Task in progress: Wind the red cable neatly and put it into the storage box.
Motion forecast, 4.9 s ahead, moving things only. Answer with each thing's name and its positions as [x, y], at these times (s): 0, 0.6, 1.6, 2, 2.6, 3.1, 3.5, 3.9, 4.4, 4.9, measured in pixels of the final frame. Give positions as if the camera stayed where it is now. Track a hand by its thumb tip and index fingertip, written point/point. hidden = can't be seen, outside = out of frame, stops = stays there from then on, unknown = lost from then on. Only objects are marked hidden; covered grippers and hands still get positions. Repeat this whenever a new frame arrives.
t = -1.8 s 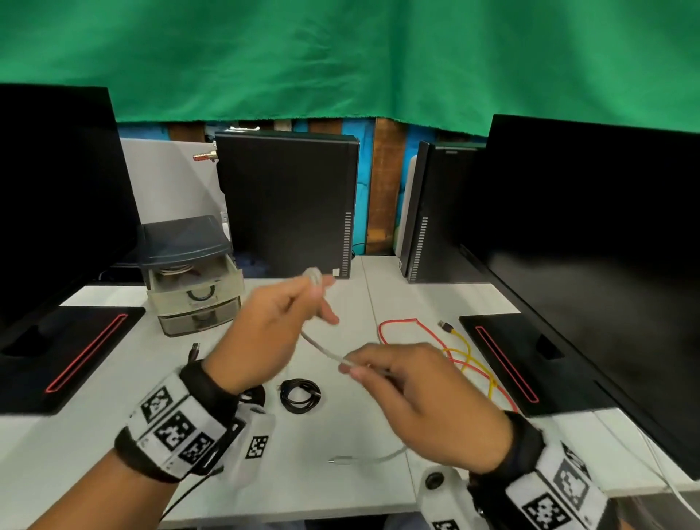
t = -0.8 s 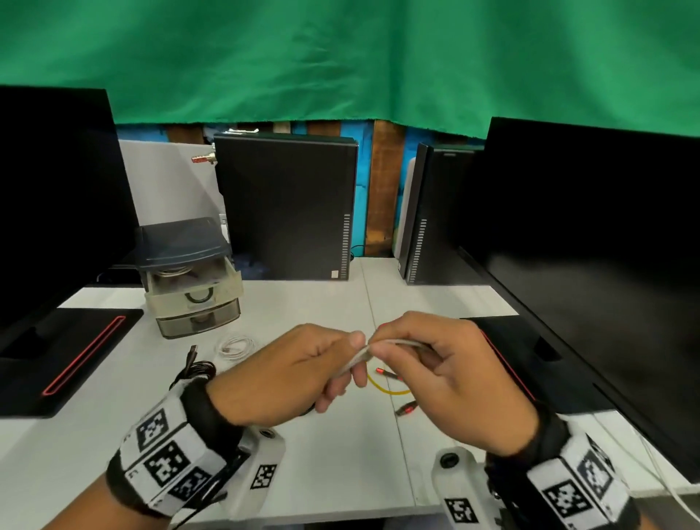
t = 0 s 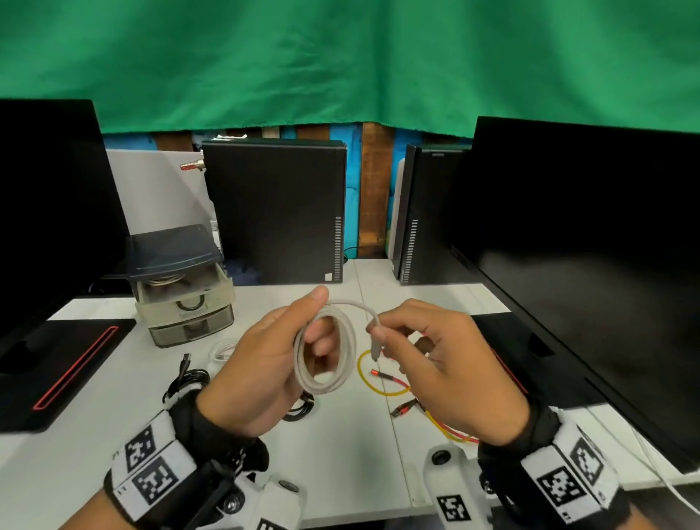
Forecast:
grey-white cable: [327, 348] [335, 343] [311, 331] [319, 334] [325, 426] [290, 404] [295, 406] stops
yellow cable: [377, 382] [377, 382] [377, 382] [377, 382] [377, 382] [377, 382] [377, 382] [446, 365] [449, 324] [397, 353]
left hand: [322, 289]/[306, 348] [323, 298]/[326, 341] [302, 287]/[302, 337] [306, 298]/[307, 341] [241, 331]/[241, 340] [276, 347]/[276, 359] [388, 364]/[388, 375] [429, 409]/[433, 401] [392, 298]/[399, 308] [363, 313]/[339, 355]
right hand: [379, 328]/[373, 349] [352, 332]/[324, 351] [334, 363]/[339, 339] [339, 344]/[347, 340] [344, 401]/[342, 402] [315, 389]/[330, 401] [449, 311]/[443, 320] [455, 296]/[450, 306] [448, 298]/[447, 305] [385, 327]/[374, 308]

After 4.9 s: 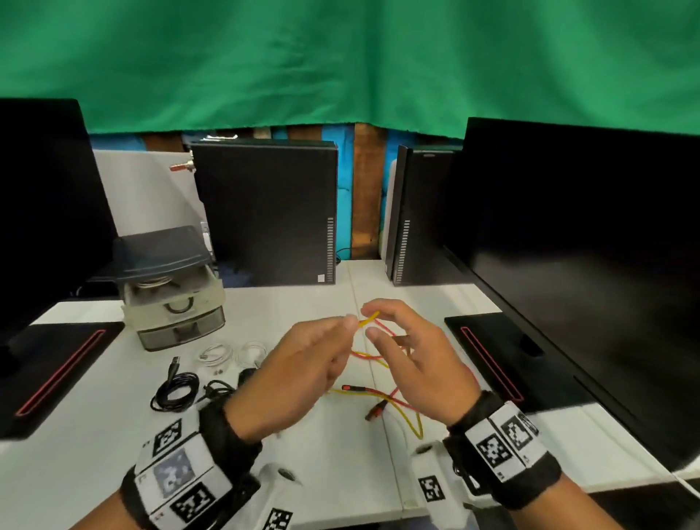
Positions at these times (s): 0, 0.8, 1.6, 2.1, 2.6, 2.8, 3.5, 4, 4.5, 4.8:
yellow cable: [377, 355] [349, 360] [367, 345] [294, 364] [374, 350] [335, 329] [360, 336] [337, 357] [279, 291] [227, 265]
left hand: [351, 314]/[325, 358] [339, 331]/[346, 367] [341, 338]/[347, 380] [279, 270]/[304, 278] [344, 334]/[364, 371] [315, 312]/[349, 331] [337, 350]/[318, 375] [324, 317]/[327, 359] [244, 255]/[274, 274] [189, 234]/[227, 232]
right hand: [374, 328]/[363, 309] [363, 332]/[348, 301] [386, 321]/[373, 334] [307, 403]/[320, 428] [385, 317]/[377, 320] [370, 332]/[355, 330] [399, 285]/[398, 275] [359, 282]/[345, 266] [386, 306]/[374, 298] [357, 366]/[343, 362]

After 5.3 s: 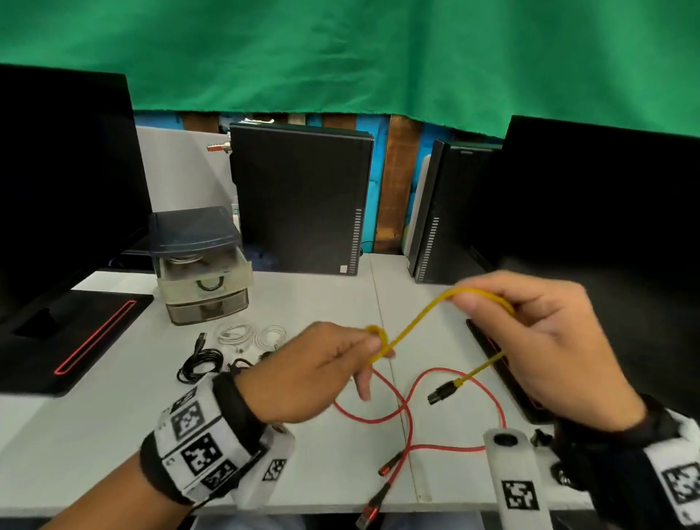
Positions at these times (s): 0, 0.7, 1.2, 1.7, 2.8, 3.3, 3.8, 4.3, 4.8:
yellow cable: [399, 331] [359, 320] [369, 345] [364, 345] [379, 337] [380, 339] [373, 336] [354, 334] [355, 320]
left hand: [378, 336]/[370, 390] [349, 303]/[366, 335] [361, 294]/[358, 339] [358, 297]/[348, 341] [358, 282]/[364, 345] [366, 308]/[352, 342] [362, 314]/[346, 343] [354, 308]/[331, 343] [340, 280]/[334, 329]
right hand: [461, 296]/[445, 296] [386, 336]/[367, 344] [387, 341]/[371, 339] [398, 319]/[392, 322] [405, 317]/[393, 321] [373, 335]/[361, 337] [356, 355]/[366, 350] [377, 350]/[382, 356] [405, 326]/[412, 329]

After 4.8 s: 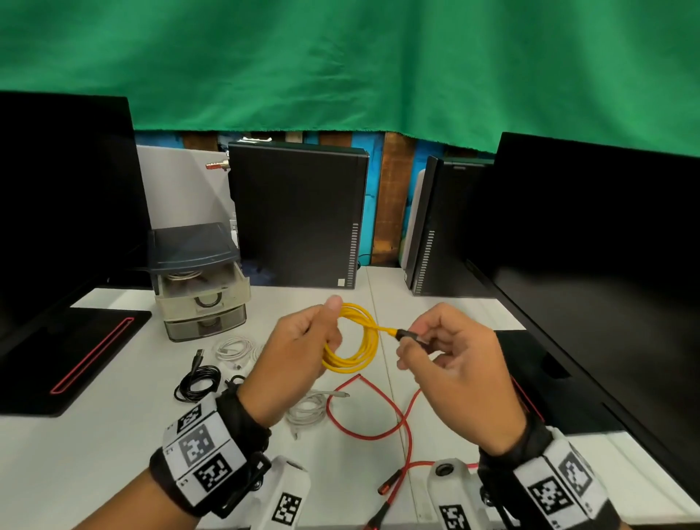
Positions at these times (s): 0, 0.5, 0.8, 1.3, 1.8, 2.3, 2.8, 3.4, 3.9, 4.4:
yellow cable: [350, 338] [347, 349] [347, 352] [314, 354] [322, 354] stops
red cable: [388, 424] [388, 424] [388, 424] [388, 424] [395, 430] [452, 372] [425, 223] [401, 233] [378, 270] [414, 256]
left hand: [335, 297]/[331, 345] [343, 311]/[338, 351] [279, 281]/[297, 302] [258, 269]/[270, 284] [404, 497]/[363, 488] [416, 325]/[424, 330] [344, 188]/[343, 213] [283, 210]/[296, 219] [251, 184]/[264, 193] [288, 217]/[302, 222]
right hand: [400, 341]/[407, 344] [367, 356]/[373, 341] [368, 348]/[375, 347] [326, 336]/[338, 345] [417, 363]/[420, 378] [424, 322]/[426, 307] [440, 251]/[444, 268] [457, 253]/[461, 263] [471, 317]/[473, 323] [458, 218]/[464, 220]

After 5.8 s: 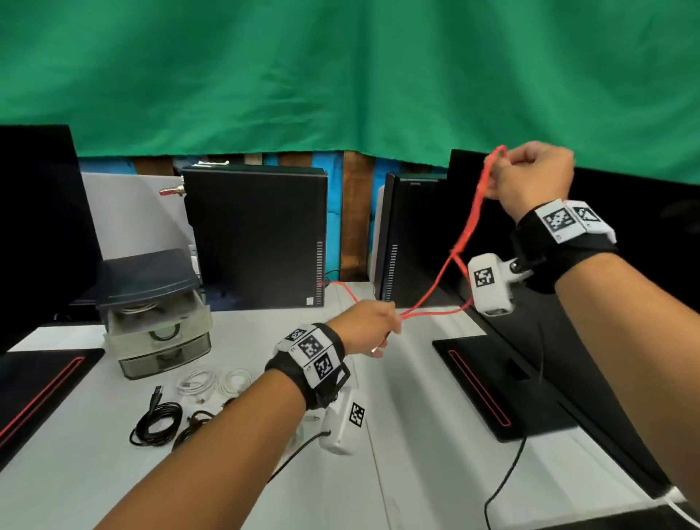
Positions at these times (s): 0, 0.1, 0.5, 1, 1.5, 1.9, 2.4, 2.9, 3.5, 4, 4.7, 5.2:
red cable: [454, 257] [462, 258] [463, 361] [373, 328] [391, 381] [416, 401] [363, 424] [322, 448] [341, 365] [293, 320] [319, 377] [300, 347]
left hand: [394, 326]/[403, 332] [383, 338]/[395, 348] [374, 386]/[374, 403] [338, 303]/[345, 328] [310, 300]/[326, 322] [333, 331]/[345, 355] [314, 344]/[344, 366] [309, 343]/[329, 347] [290, 322]/[328, 343] [251, 296]/[288, 316] [316, 357]/[331, 383] [281, 321]/[318, 328]
right hand: [489, 156]/[500, 163] [499, 137]/[509, 142] [435, 259]/[418, 240] [382, 313]/[377, 309] [339, 379]/[319, 383] [336, 400]/[335, 420] [355, 367]/[339, 373] [310, 427]/[314, 451] [369, 354]/[351, 355] [427, 320]/[416, 314] [336, 405]/[326, 423] [314, 429]/[308, 444]

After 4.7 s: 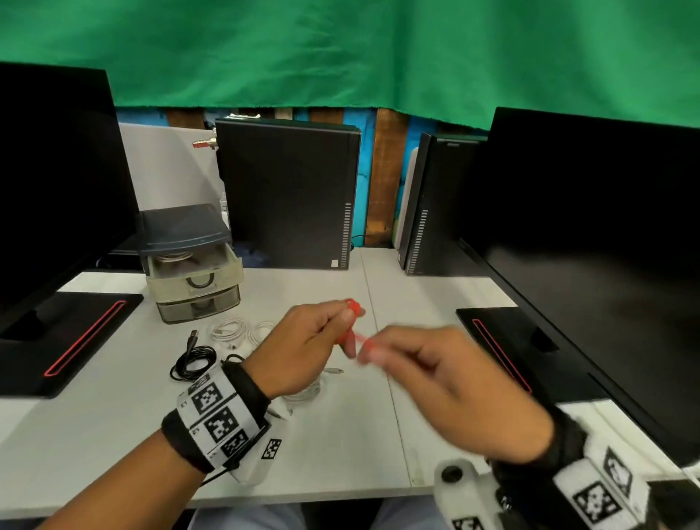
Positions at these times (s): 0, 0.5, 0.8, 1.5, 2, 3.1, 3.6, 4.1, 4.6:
red cable: [353, 325] [334, 297] [346, 320] [313, 280] [383, 335] [355, 322] [364, 324] [342, 318] [304, 279]
left hand: [349, 308]/[361, 335] [317, 271]/[353, 280] [345, 300]/[356, 336] [306, 251]/[337, 275] [375, 299]/[388, 343] [351, 272]/[354, 328] [377, 292]/[367, 332] [357, 286]/[337, 324] [286, 251]/[297, 288]
right hand: [374, 348]/[363, 364] [344, 375]/[337, 389] [361, 358]/[341, 371] [335, 388]/[318, 394] [404, 307]/[379, 305] [392, 307]/[382, 304] [352, 343]/[356, 350] [355, 355]/[368, 308] [324, 283]/[329, 279]

